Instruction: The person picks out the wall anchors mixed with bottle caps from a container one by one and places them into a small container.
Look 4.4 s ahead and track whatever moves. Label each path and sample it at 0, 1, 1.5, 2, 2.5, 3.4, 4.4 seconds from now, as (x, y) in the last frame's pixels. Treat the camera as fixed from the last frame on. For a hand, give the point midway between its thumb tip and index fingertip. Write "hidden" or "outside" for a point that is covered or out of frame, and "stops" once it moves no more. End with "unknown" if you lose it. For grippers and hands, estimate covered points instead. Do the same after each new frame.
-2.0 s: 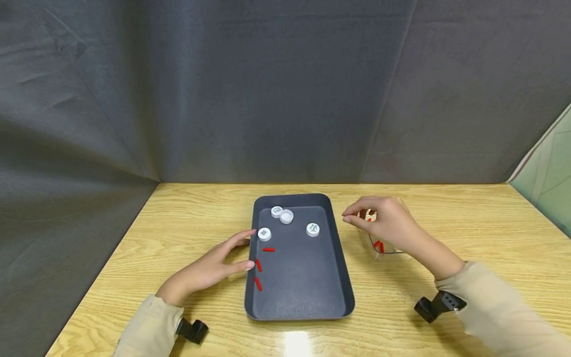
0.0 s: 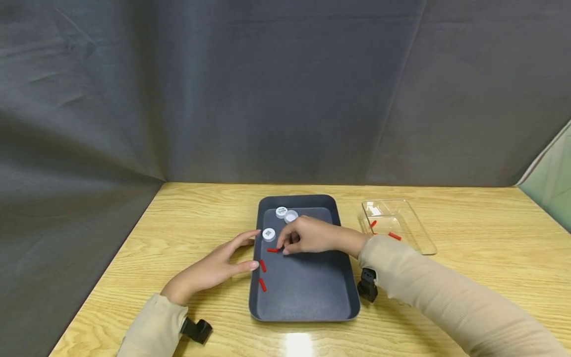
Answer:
red wall anchor: (273, 250) (273, 252) (275, 253) (283, 240) (298, 237) (352, 231) (388, 226)
right hand: (287, 251) (282, 252) (284, 251) (294, 239) (310, 240) (366, 233) (399, 230)

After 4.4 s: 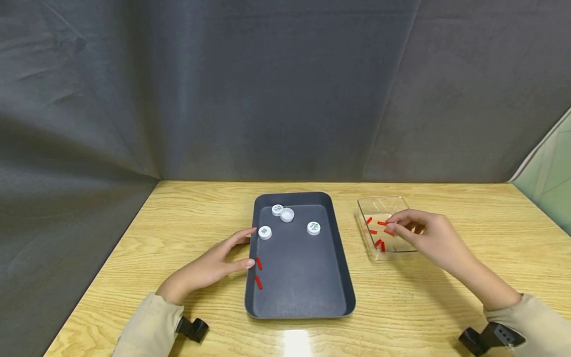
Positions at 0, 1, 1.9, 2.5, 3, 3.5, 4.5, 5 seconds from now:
right hand: (394, 227) (393, 228) (354, 235) (305, 256) (277, 278) (266, 285) (263, 285) (263, 281)

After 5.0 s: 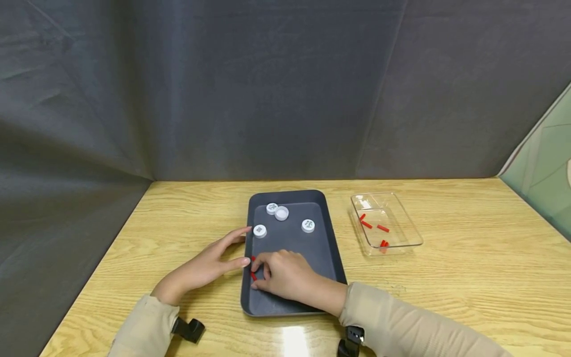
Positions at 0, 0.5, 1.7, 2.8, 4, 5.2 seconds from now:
red wall anchor: (253, 277) hidden (265, 270) (323, 235) (377, 217) hidden

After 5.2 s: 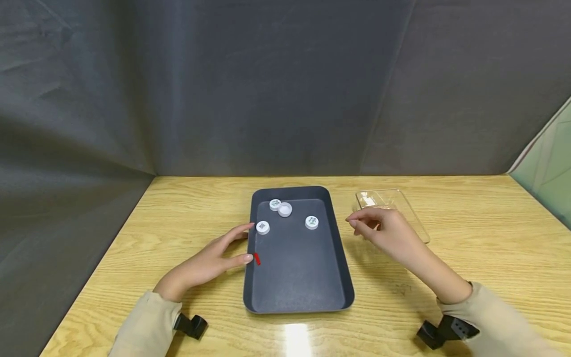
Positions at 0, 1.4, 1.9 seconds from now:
right hand: (356, 222) (273, 253) (268, 259)

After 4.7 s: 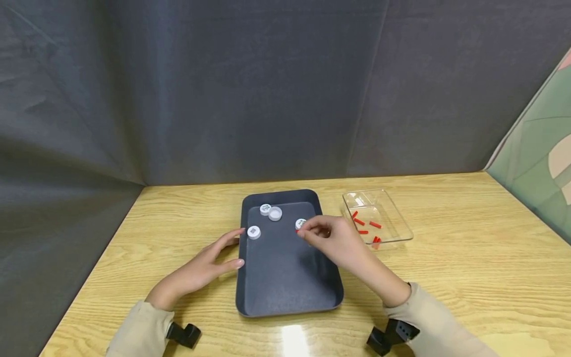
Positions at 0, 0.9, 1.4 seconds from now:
red wall anchor: (299, 232) (347, 201) (368, 198)
right hand: (305, 234) (355, 202) (377, 199)

